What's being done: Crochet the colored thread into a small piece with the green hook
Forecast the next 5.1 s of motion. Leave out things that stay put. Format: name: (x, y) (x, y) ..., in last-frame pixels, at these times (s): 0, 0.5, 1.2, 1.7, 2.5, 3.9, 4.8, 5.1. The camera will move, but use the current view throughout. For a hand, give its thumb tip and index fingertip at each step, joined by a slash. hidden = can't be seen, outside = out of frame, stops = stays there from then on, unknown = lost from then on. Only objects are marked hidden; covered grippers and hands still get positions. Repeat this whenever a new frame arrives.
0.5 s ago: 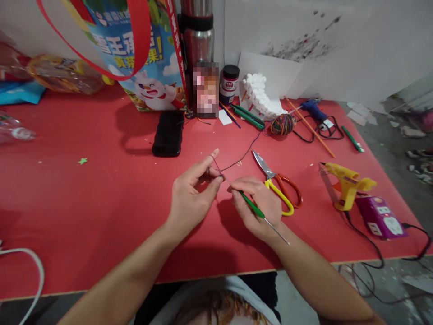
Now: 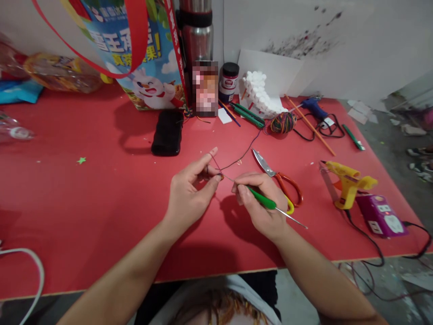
green crochet hook: (262, 200) (258, 204) (251, 207) (267, 197) (270, 194) (271, 182) (262, 178) (258, 185)
small crocheted piece of colored thread: (221, 176) (224, 179) (222, 177) (224, 178) (224, 183) (230, 184) (227, 180) (231, 178)
left hand: (221, 178)/(219, 148) (226, 179)/(221, 152) (224, 180)/(220, 151) (224, 181)/(226, 152) (222, 183)/(234, 159) (233, 189)/(230, 155) stops
right hand: (241, 190)/(237, 184) (237, 194)/(231, 188) (234, 193)/(227, 187) (243, 186)/(239, 184) (245, 185)/(243, 187) (253, 178)/(252, 179) (246, 172)/(245, 173) (235, 185)/(239, 177)

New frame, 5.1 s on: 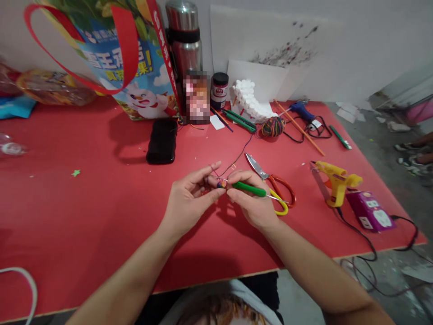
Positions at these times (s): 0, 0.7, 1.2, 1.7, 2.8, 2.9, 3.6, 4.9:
green crochet hook: (249, 189) (251, 187) (251, 184) (253, 184) (247, 183) (243, 181) (208, 157) (238, 177)
left hand: (226, 192)/(220, 163) (226, 191)/(221, 166) (226, 188)/(224, 168) (226, 191)/(221, 165) (231, 188)/(226, 189) (233, 191)/(227, 192) (217, 176)/(211, 178) (229, 188)/(220, 184)
right hand: (228, 190)/(231, 182) (227, 187)/(230, 184) (231, 186)/(234, 182) (234, 181)/(233, 181) (226, 183)/(230, 182) (225, 184)/(229, 182) (221, 182)/(221, 188) (233, 177)/(237, 178)

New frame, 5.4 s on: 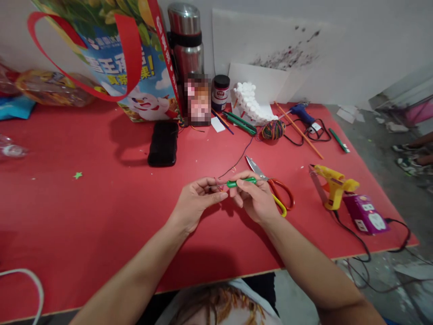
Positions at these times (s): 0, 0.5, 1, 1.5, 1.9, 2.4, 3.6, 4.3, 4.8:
green crochet hook: (242, 182) (244, 190) (234, 212) stops
small crocheted piece of colored thread: (221, 187) (210, 178) (220, 187) (221, 187) (223, 189) (226, 192) (226, 183) (228, 190) (224, 196)
left hand: (229, 194)/(223, 184) (214, 180)/(207, 167) (224, 190)/(223, 180) (220, 188)/(221, 181) (221, 189)/(223, 192) (225, 193)/(224, 196) (222, 185)/(219, 188) (225, 192)/(225, 194) (219, 189)/(222, 197)
right hand: (237, 181)/(233, 181) (238, 187)/(230, 184) (225, 192)/(222, 187) (223, 191)/(223, 186) (225, 189)/(229, 190) (227, 188)/(231, 191) (229, 188)/(229, 187) (228, 188)/(230, 192) (225, 196)/(227, 196)

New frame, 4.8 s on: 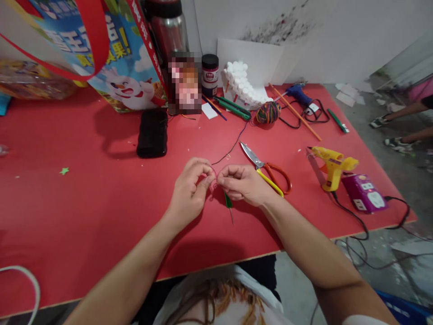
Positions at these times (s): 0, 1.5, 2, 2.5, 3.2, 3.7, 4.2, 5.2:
small crocheted piece of colored thread: (216, 181) (214, 171) (220, 173) (214, 170) (218, 172) stops
left hand: (211, 174)/(213, 183) (215, 170)/(212, 171) (220, 175)/(216, 173) (216, 171)/(213, 170) (218, 172)/(216, 174) (215, 174)/(222, 171) (216, 178)/(219, 180) (215, 173)/(218, 181)
right hand: (217, 181)/(220, 182) (229, 164)/(228, 167) (224, 173)/(222, 174) (223, 175)/(224, 176) (221, 173)/(223, 173) (222, 173)/(227, 180) (221, 178)/(223, 177) (226, 179)/(226, 178)

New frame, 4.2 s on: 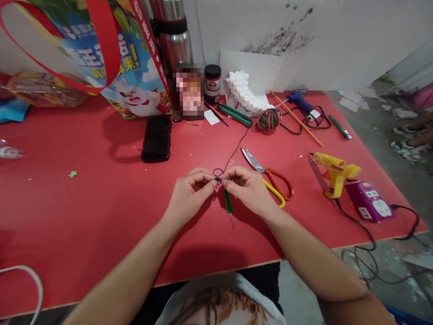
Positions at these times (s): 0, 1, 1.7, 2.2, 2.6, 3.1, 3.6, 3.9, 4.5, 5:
small crocheted piece of colored thread: (219, 180) (220, 180) (217, 177) (204, 169) (205, 170) (212, 175) (218, 179) stops
left hand: (217, 183)/(219, 186) (216, 178)/(218, 186) (217, 176)/(215, 185) (205, 168)/(204, 170) (206, 169)/(207, 172) (214, 173)/(212, 179) (218, 178)/(216, 182) (222, 183)/(216, 181) stops
right hand: (221, 184)/(223, 183) (226, 184)/(226, 183) (225, 174)/(222, 178) (214, 187)/(216, 194) (231, 169)/(231, 163) (236, 167)/(231, 164) (223, 180)/(223, 182) (223, 180)/(222, 181) (225, 183)/(223, 185) (225, 183)/(223, 186)

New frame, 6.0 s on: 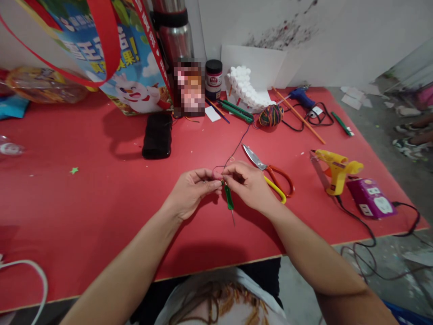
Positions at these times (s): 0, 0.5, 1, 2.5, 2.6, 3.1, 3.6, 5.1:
left hand: (224, 184)/(219, 179) (222, 184)/(216, 178) (224, 183)/(220, 172) (232, 193)/(224, 185) (232, 193)/(224, 186) (224, 183)/(219, 174) (215, 175)/(212, 170) (220, 178)/(216, 178)
right hand: (227, 177)/(225, 180) (227, 179)/(226, 182) (224, 179)/(225, 182) (227, 178)/(225, 181) (227, 179)/(226, 181) (227, 176)/(227, 181) (224, 176)/(225, 180) (226, 180)/(214, 171)

